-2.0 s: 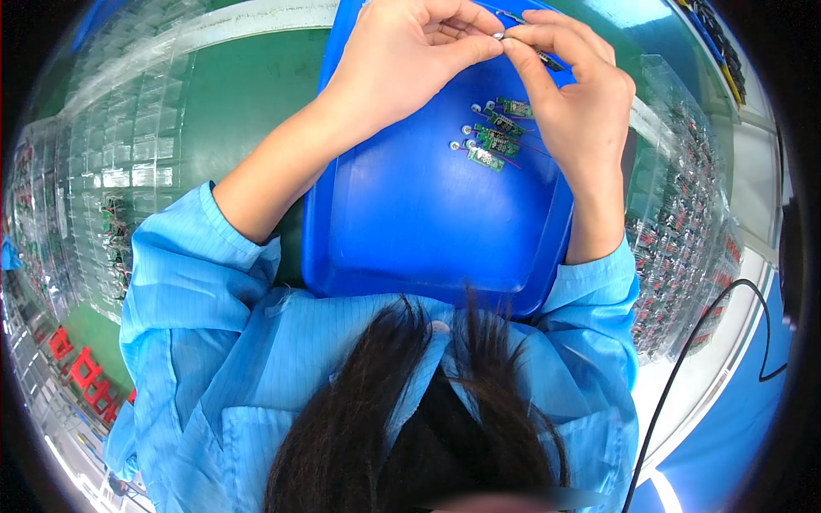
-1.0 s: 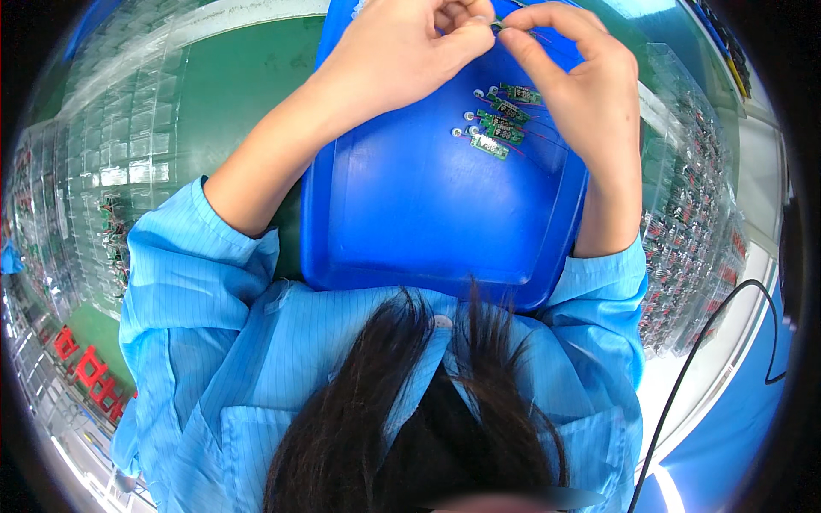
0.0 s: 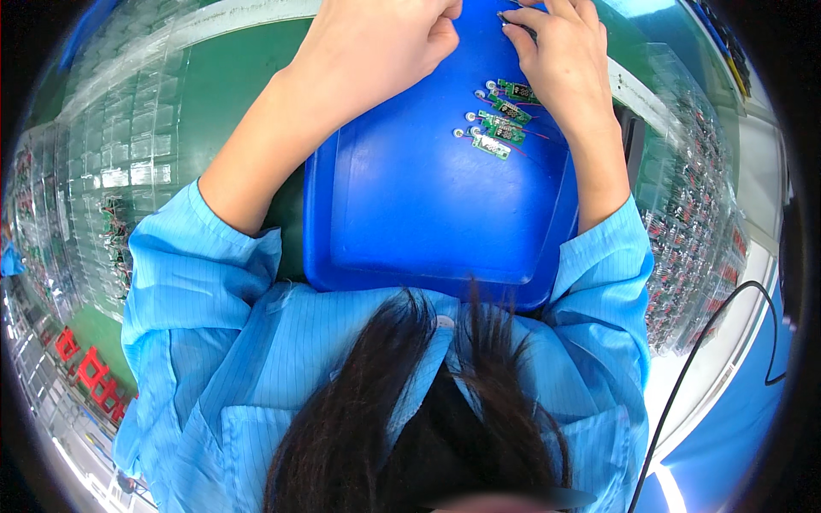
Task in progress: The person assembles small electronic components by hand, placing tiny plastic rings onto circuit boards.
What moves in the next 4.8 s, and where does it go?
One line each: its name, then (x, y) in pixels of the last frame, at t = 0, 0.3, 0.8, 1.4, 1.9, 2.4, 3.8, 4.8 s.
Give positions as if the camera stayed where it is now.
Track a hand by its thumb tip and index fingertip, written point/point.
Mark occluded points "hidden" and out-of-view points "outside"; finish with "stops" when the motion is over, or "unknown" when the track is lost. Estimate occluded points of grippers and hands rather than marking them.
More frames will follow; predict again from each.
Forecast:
small green circuit board with wires: (538, 21) (543, 25) (505, 32) (532, 35) (538, 30) (544, 38) (541, 42) (511, 36)
tiny translucent plastic ring: hidden hidden hidden hidden (483, 11) (487, 11) (502, 21) (497, 31)
left hand: (442, 26)/(440, 21) (465, 34)/(472, 27) (487, 39)/(496, 23) (483, 35)/(486, 38) (471, 19)/(485, 13) (471, 21)/(481, 11) (482, 33)/(493, 24) (477, 36)/(485, 36)
right hand: (513, 31)/(514, 17) (525, 27)/(531, 20) (498, 39)/(506, 31) (504, 42)/(512, 43) (520, 30)/(525, 35) (520, 27)/(524, 28) (508, 28)/(522, 16) (506, 44)/(510, 39)

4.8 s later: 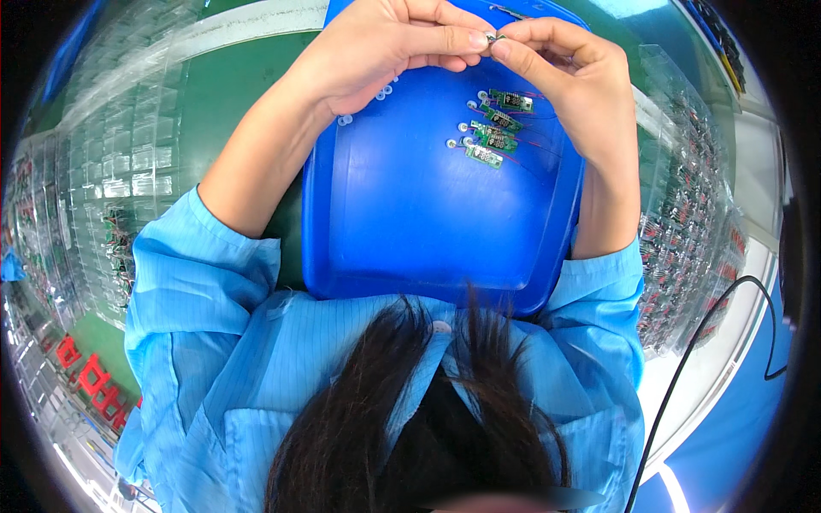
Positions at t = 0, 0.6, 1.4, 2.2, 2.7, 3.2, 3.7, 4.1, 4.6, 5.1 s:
small green circuit board with wires: (503, 42) (505, 37) (505, 123) stops
small green circuit board with wires: hidden hidden (520, 50) (513, 22) (515, 41) (527, 43) (538, 45) (547, 60) stops
tiny translucent plastic ring: (489, 38) (483, 18) (474, 110) stops
left hand: (469, 44)/(477, 43) (467, 32)/(478, 18) (437, 19)/(436, 12) (466, 23)/(478, 30) (481, 25)/(480, 20) (478, 50)/(477, 58) (476, 39)/(491, 33) (472, 31)/(487, 29) (485, 41)/(496, 34) (487, 44)/(492, 35)
right hand: (498, 51)/(501, 46) (512, 59)/(519, 36) (543, 41)/(545, 37) (521, 26)/(516, 29) (528, 18)/(501, 11) (503, 50)/(508, 47) (516, 42)/(519, 40) stops

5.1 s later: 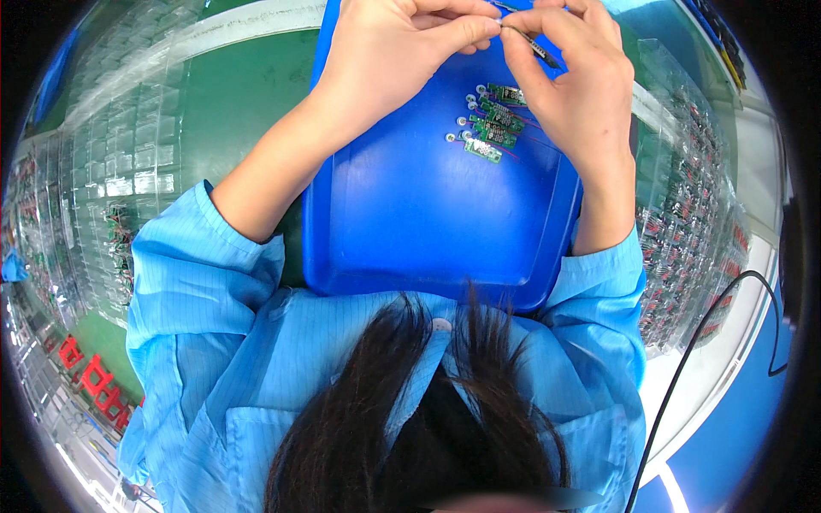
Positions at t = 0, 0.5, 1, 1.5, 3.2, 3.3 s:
small green circuit board with wires: (540, 51) (516, 27) (502, 30) (498, 97) (501, 108) (501, 108)
small green circuit board with wires: (512, 10) (512, 10) (512, 10) (512, 10) (504, 24) (514, 30)
tiny translucent plastic ring: (499, 23) (496, 26) (491, 12) (475, 89) stops
left hand: (484, 39)/(489, 30) (478, 36)/(488, 30) (475, 22)/(483, 33) (423, 7)/(419, 5) (458, 17)/(468, 28) (460, 22)/(468, 31)
right hand: (513, 43)/(517, 35) (510, 30)/(527, 16) (507, 44)/(504, 36) (510, 92)/(510, 77) (506, 42)/(512, 9) (510, 42)/(516, 4)

